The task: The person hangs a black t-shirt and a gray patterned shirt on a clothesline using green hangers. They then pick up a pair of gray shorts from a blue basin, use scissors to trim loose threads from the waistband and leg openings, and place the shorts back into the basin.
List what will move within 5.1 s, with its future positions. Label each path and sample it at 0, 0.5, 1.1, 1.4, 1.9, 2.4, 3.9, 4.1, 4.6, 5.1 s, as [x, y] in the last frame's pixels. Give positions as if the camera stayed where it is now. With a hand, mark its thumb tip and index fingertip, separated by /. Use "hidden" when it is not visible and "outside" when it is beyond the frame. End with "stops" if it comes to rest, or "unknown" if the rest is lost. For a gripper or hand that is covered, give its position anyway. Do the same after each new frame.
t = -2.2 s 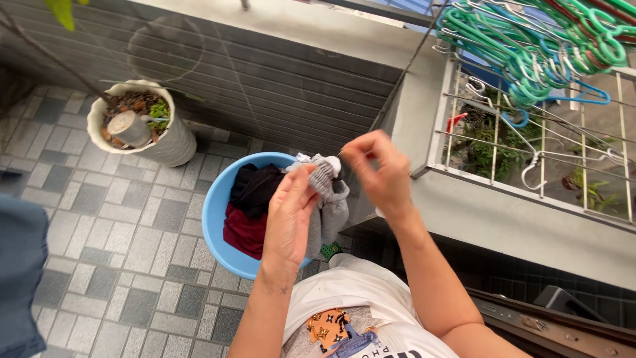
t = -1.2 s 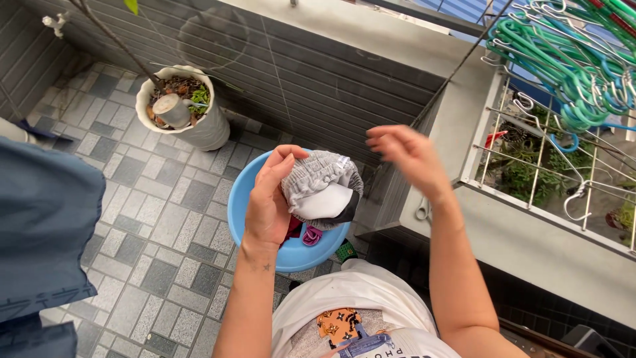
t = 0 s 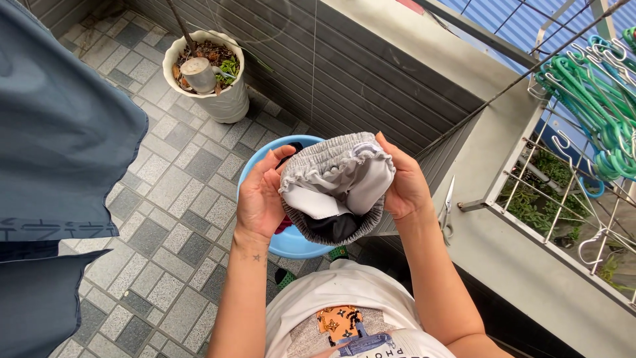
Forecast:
gray shorts: [335, 187] [351, 182] [340, 175] [326, 175] [308, 176] [296, 179] [298, 172] [301, 183] [335, 190] [352, 181]
left hand: [273, 156]/[294, 150] [328, 198]/[317, 162] [281, 167]/[273, 161] [272, 156]/[276, 160] [265, 159]/[268, 142] [242, 159]/[259, 140] [318, 182]/[291, 143] [323, 185]/[297, 148] [373, 231]/[371, 192] [362, 215]/[365, 197]
right hand: [379, 137]/[360, 143] [406, 137]/[382, 135] [387, 156]/[390, 145] [376, 166]/[374, 154] [363, 197]/[361, 180] [344, 223]/[343, 205] [321, 195]/[307, 171] [329, 184]/[315, 171] [309, 201]/[301, 192] [331, 190]/[320, 181]

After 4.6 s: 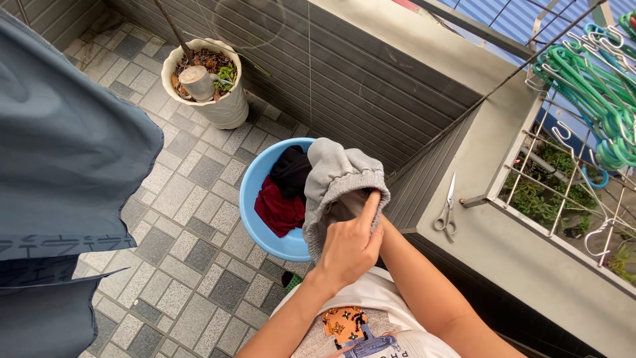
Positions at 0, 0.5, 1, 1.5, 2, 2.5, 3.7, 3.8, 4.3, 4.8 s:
gray shorts: [340, 189] [356, 179] [358, 189] [351, 199] [329, 198] [360, 209] [348, 188] [352, 188] [341, 181] [346, 188]
left hand: [381, 228]/[377, 189] [369, 213]/[371, 195] [331, 185]/[319, 158] [328, 183]/[343, 174] [312, 185]/[319, 175] [346, 210]/[351, 174] [319, 165]/[317, 135] [323, 165]/[318, 139] [365, 173]/[356, 171] [399, 199]/[393, 198]
right hand: [315, 202]/[307, 193] [336, 190]/[325, 181] [341, 209]/[328, 197] [330, 202]/[316, 188] [304, 213]/[287, 200] [358, 215]/[333, 202] [384, 169]/[376, 158] [394, 159]/[389, 149] [360, 181]/[355, 177] [328, 177]/[324, 173]

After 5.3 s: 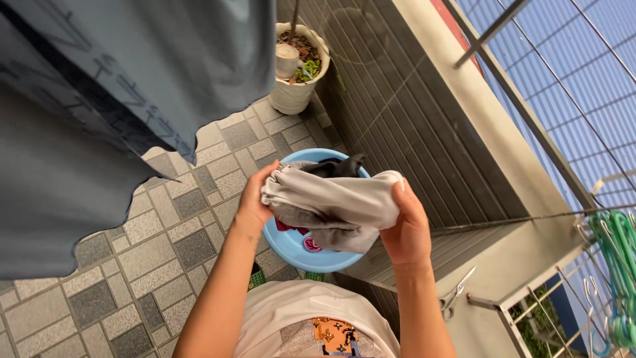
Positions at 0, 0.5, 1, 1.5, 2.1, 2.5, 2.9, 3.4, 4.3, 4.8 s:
gray shorts: [333, 202] [341, 176] [360, 190] [331, 200] [309, 193] [284, 191] [272, 202] [258, 224] [267, 223] [342, 212]
left hand: [284, 162]/[296, 167] [333, 179]/[330, 193] [283, 185]/[291, 183] [266, 194]/[287, 185] [299, 253]/[298, 252] [283, 239]/[282, 250] [265, 222]/[267, 232] [231, 219]/[235, 229] [229, 237]/[237, 254] [351, 230]/[352, 201]
right hand: [390, 185]/[378, 178] [398, 172]/[379, 168] [500, 188]/[475, 199] [442, 167]/[421, 150] [363, 179]/[358, 176] [358, 222]/[360, 223] [319, 241]/[315, 240] [322, 175]/[312, 160] [354, 173]/[351, 169] [369, 201]/[367, 199]

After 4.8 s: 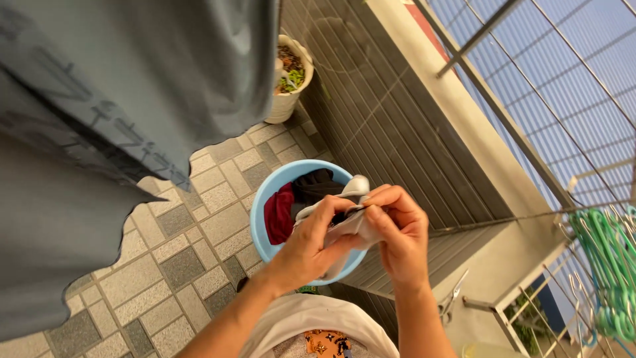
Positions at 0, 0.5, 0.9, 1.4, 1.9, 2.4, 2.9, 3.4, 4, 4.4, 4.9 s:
gray shorts: [343, 221] [404, 294] [399, 299] [398, 278] [408, 269] [405, 259] [401, 238] [407, 240] [429, 241] [426, 240] [433, 245]
gray-handled scissors: [452, 296] [452, 296] [452, 296] [448, 296] [445, 297] [423, 286] [400, 285] [399, 277] [415, 271] [420, 271] [423, 272]
left hand: [353, 238]/[352, 209] [427, 267]/[430, 267] [406, 264]/[403, 275] [393, 233]/[392, 242] [398, 223]/[398, 232] [395, 213]/[394, 219] [384, 201]/[384, 203] [390, 206]/[390, 207] [407, 219]/[407, 222] [405, 217]/[404, 222] [414, 223]/[412, 225]
right hand: [369, 208]/[367, 207] [428, 238]/[430, 236] [441, 272]/[438, 271] [434, 315]/[448, 316] [439, 316]/[451, 316] [425, 286]/[431, 276] [411, 321]/[372, 293] [398, 312]/[380, 291] [411, 301]/[394, 272] [420, 299]/[399, 276] [416, 304]/[402, 280]

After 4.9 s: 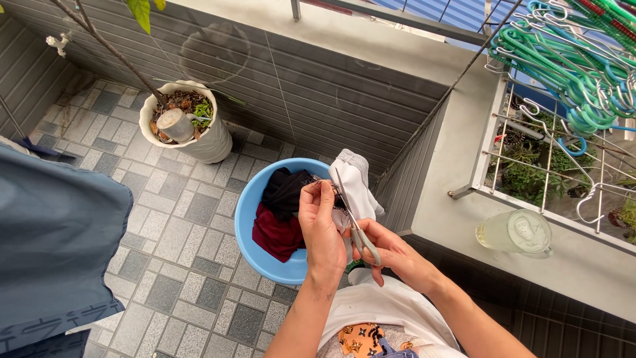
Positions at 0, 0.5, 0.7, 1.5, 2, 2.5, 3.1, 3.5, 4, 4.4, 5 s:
gray shorts: [355, 189] [362, 193] [360, 207] [379, 207] [396, 239] [404, 237] [396, 224] [408, 229] [419, 231] [409, 221] [397, 230]
gray-handled scissors: [354, 223] [363, 217] [394, 195] [447, 194] [525, 169] stops
left hand: [324, 185]/[328, 186] [329, 186]/[333, 190] [323, 183]/[325, 187] [345, 175]/[344, 178] [400, 195]/[390, 194] [388, 180]/[399, 185] [370, 191]/[381, 180] [385, 201]/[393, 184] [422, 221]/[423, 227] [403, 199]/[404, 210] [395, 187]/[401, 189]
right hand: [364, 255]/[347, 240] [372, 246]/[351, 232] [386, 227]/[375, 203] [429, 223]/[433, 216] [398, 210]/[395, 180] [414, 185]/[414, 180] [448, 179]/[438, 177] [515, 172]/[508, 167] [511, 169]/[502, 164] [594, 158]/[594, 156] [408, 191]/[398, 179]

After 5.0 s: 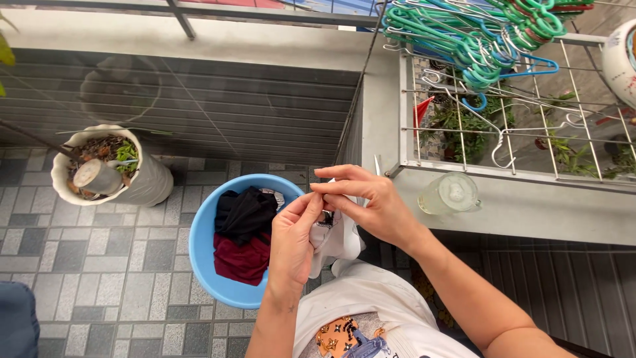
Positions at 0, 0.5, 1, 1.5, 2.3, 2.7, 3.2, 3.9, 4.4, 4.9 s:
gray shorts: [336, 234] [339, 233] [317, 219] [318, 217] [322, 204] [328, 208] [333, 212] [344, 243] [343, 245] [350, 232]
gray-handled scissors: [378, 165] [378, 165] [378, 189] [371, 203] [352, 222] [374, 187] [382, 187] [376, 172] stops
left hand: [321, 193]/[330, 192] [310, 194]/[316, 203] [276, 194]/[281, 201] [273, 187]/[278, 194] [282, 184]/[285, 189] [276, 181]/[278, 188] [285, 184]/[291, 187] [326, 198]/[322, 191] [338, 212]/[334, 181] [328, 197]/[347, 184]
right hand: [331, 196]/[317, 188] [364, 188]/[344, 179] [379, 212]/[388, 194] [376, 225]/[359, 206] [364, 252]/[325, 228] [369, 224]/[355, 184] [384, 210]/[389, 198] [334, 218]/[328, 184] [341, 217]/[337, 206] [372, 173]/[364, 172]

